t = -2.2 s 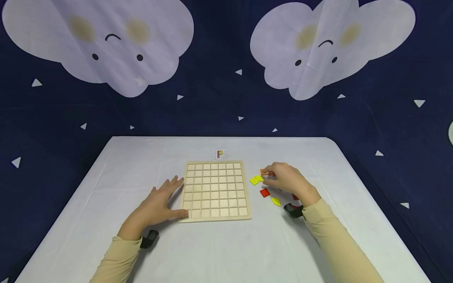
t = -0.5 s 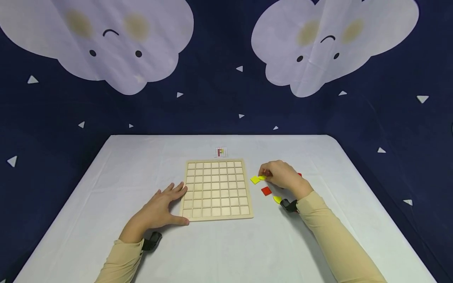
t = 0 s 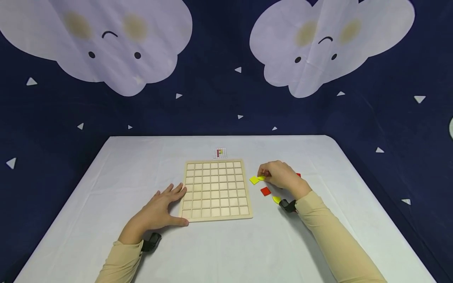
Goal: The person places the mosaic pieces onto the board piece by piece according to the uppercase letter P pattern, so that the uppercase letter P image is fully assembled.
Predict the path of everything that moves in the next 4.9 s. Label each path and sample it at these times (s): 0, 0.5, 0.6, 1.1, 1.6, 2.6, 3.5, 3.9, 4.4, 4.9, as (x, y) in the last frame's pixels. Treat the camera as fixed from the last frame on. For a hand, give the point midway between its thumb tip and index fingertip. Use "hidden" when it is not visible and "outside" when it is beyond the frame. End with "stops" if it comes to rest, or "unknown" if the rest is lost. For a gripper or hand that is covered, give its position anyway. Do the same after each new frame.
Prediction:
yellow quarter-circle tile: (260, 178) (261, 179) (262, 179) (263, 178) (263, 178) (263, 177) (258, 173) (240, 169) (225, 170) (221, 170)
right hand: (263, 180) (263, 180) (263, 180) (264, 181) (262, 181) (264, 179) (259, 176) (242, 171) (225, 173) (221, 174)

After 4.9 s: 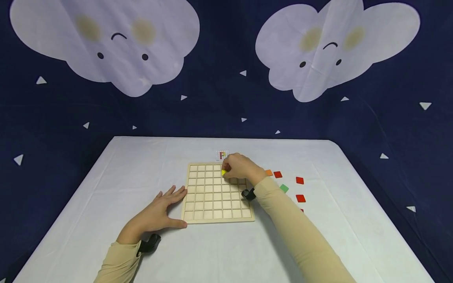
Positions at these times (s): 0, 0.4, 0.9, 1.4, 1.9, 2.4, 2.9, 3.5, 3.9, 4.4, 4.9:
right hand: (224, 176) (224, 177) (224, 177) (224, 177) (224, 177) (224, 177) (223, 176) (238, 167) (264, 169) (270, 174) (270, 174)

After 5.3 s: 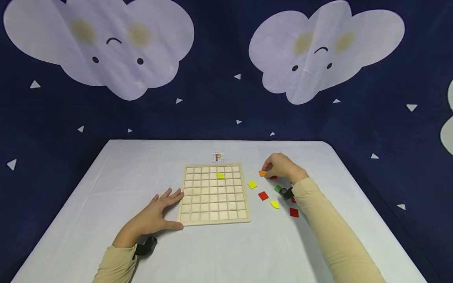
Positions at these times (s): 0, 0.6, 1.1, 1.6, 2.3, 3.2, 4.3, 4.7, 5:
orange square tile: (263, 173) (262, 173) (259, 170) (241, 168) (223, 169) (214, 174) stops
right hand: (265, 175) (264, 175) (261, 172) (242, 170) (225, 173) (216, 177) (215, 178) (214, 177) (222, 170)

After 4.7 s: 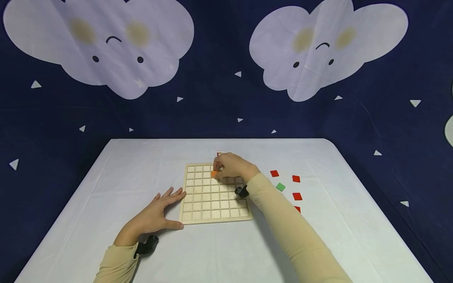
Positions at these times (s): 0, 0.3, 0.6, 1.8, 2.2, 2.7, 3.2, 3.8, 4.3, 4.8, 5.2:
right hand: (215, 175) (223, 168) (237, 164) (276, 175) (277, 175) (277, 175) (276, 175) (276, 174) (276, 173) (276, 174) (271, 169)

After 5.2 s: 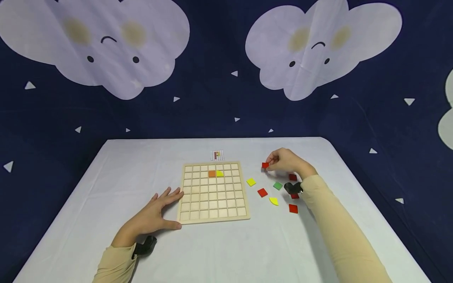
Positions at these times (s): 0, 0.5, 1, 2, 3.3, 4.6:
red square tile: (265, 165) (242, 160) (218, 166) (204, 174) stops
right hand: (269, 168) (245, 163) (221, 168) (207, 176) (205, 175) (278, 167)

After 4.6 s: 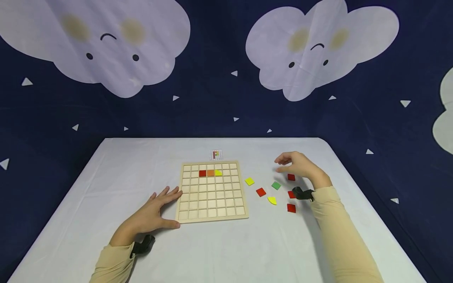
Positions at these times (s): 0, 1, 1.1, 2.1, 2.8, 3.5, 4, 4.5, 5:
red square tile: (291, 177) (291, 177) (291, 176) (291, 177) (290, 176) (290, 174) (270, 163) (245, 163) (224, 169)
right hand: (277, 167) (293, 178) (293, 178) (293, 178) (293, 178) (291, 176) (272, 166) (247, 166) (226, 171)

